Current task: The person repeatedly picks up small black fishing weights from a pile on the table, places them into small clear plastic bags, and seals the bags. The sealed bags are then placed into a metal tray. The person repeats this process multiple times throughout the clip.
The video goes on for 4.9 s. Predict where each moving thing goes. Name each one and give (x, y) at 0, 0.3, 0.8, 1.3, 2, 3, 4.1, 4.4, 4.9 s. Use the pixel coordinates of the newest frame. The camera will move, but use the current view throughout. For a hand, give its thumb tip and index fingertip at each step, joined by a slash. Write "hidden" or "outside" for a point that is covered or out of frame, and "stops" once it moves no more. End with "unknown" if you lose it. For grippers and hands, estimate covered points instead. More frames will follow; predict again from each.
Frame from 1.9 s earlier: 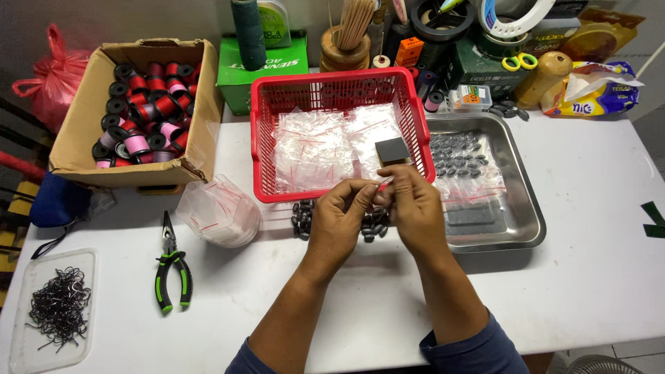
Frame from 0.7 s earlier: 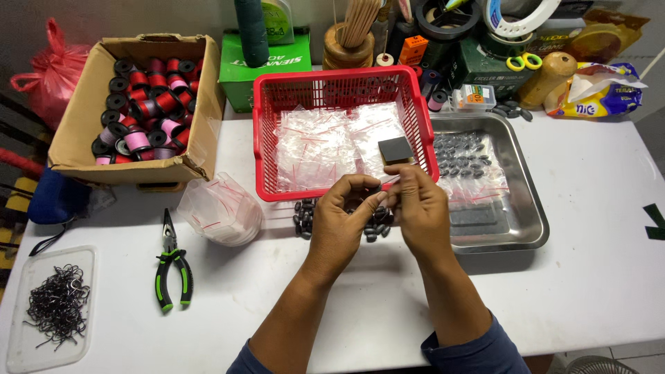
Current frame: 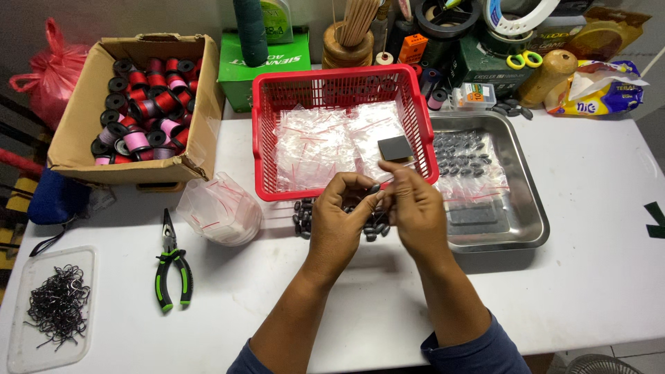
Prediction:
left hand: (384, 193)/(372, 187) (381, 191)/(373, 185) (379, 187)/(376, 186) (367, 177)/(378, 201) (370, 182)/(366, 182) (370, 183)/(366, 182) (399, 206)/(408, 204) (399, 208)/(401, 206) (395, 205)/(395, 203)
right hand: (401, 173)/(379, 166) (389, 177)/(368, 172) (404, 172)/(383, 163) (415, 170)/(393, 161) (425, 161)/(411, 158) (413, 167)/(414, 174) (404, 166)/(402, 169) (405, 165)/(401, 170) (403, 160)/(395, 164)

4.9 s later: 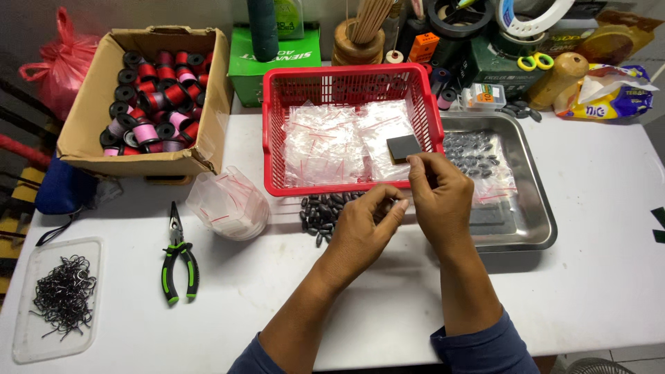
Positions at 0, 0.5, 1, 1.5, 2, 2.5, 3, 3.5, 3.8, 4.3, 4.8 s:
small clear zip bag with red stripe: hidden hidden hidden hidden (309, 156) (311, 138) (323, 108) (329, 122) (335, 129) (363, 132) (366, 140)
small black oval fishing weight: hidden hidden (281, 166) (281, 169) (281, 170) (293, 167) (307, 165) (321, 162) (322, 164) (337, 172) (349, 176)
left hand: (405, 203)/(405, 201) (283, 159)/(297, 156) (269, 159)/(284, 155) (270, 161)/(283, 160) (269, 161)/(282, 159) (271, 159)/(275, 147) (294, 155)/(299, 147) (332, 161)/(329, 154) (331, 161)/(329, 157) (349, 174)/(345, 164) (363, 177)/(359, 170)
right hand: (414, 159)/(406, 162) (329, 161)/(328, 142) (322, 156)/(325, 148) (316, 165)/(318, 159) (317, 162)/(319, 161) (321, 127)/(320, 131) (335, 121)/(333, 113) (337, 128)/(330, 115) (349, 129)/(339, 119) (369, 97)/(380, 124) (408, 78)/(382, 138)

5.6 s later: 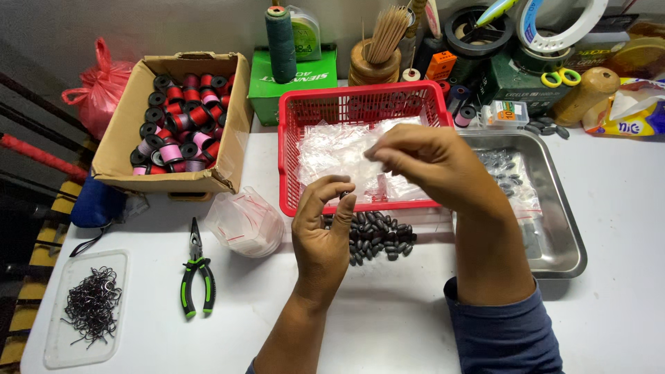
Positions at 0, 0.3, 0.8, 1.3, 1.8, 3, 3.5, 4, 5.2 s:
small clear zip bag with red stripe: (364, 166) (382, 111) (335, 112) (317, 126) (287, 184) (357, 200) (360, 210) (331, 216) (374, 230)
left hand: (351, 195)/(351, 188) (340, 190)/(345, 180) (364, 200)/(369, 183) (293, 254)/(313, 161) (250, 216)/(241, 164) (369, 225)/(340, 171) (400, 249)/(382, 201) (287, 189)/(348, 194) (359, 200)/(395, 215)
right hand: (378, 153)/(370, 160) (407, 124)/(378, 132) (347, 140)/(326, 119) (317, 188)/(320, 126) (282, 245)/(287, 176) (364, 253)/(348, 206) (379, 271)/(352, 228) (407, 211)/(404, 187) (379, 223)/(376, 216)

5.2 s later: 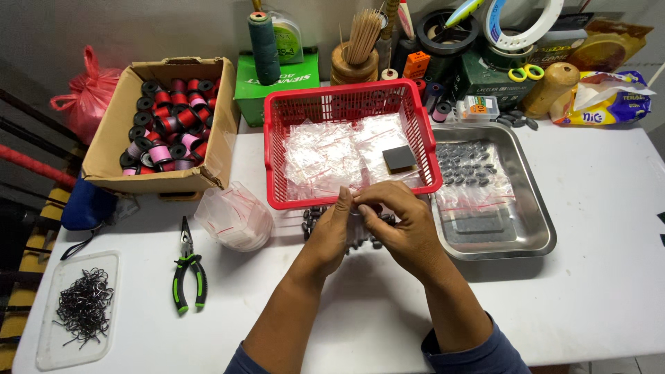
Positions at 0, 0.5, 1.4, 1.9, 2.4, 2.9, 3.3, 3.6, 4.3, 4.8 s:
small clear zip bag with red stripe: (355, 216) (365, 207) (376, 206) (373, 192) (367, 194) (366, 194) (364, 196) (363, 200) (366, 205) (368, 210)
left hand: (341, 189)/(376, 203) (362, 198)/(387, 201) (393, 228)/(392, 221) (361, 194)/(369, 193) (355, 189)/(359, 187) (361, 192)/(361, 184) (360, 191)/(366, 193) (354, 189)/(360, 194) (355, 195)/(361, 189) (361, 197)/(366, 192)
right hand: (359, 207)/(355, 201) (376, 198)/(373, 196) (388, 190)/(386, 189) (392, 188)/(396, 166) (377, 187)/(375, 184) (379, 183)/(375, 183) (377, 187)/(373, 187) (364, 196)/(365, 186) (376, 192)/(372, 188) (368, 197)/(366, 194)

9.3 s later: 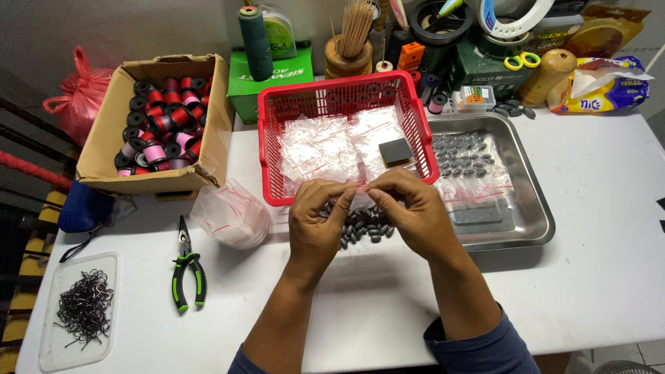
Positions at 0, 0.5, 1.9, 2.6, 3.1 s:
small clear zip bag with red stripe: (361, 198) (367, 198) (380, 210) (406, 210) (520, 152)
small black oval fishing weight: hidden hidden (363, 221) (390, 216) (505, 157)
left hand: (355, 188)/(357, 186) (358, 191)/(362, 186) (392, 219)/(386, 222) (392, 228)/(389, 219) (456, 307)/(451, 303)
right hand: (368, 191)/(364, 187) (380, 191)/(376, 194) (375, 212)/(375, 213) (423, 212)/(414, 206) (523, 148)/(518, 147)

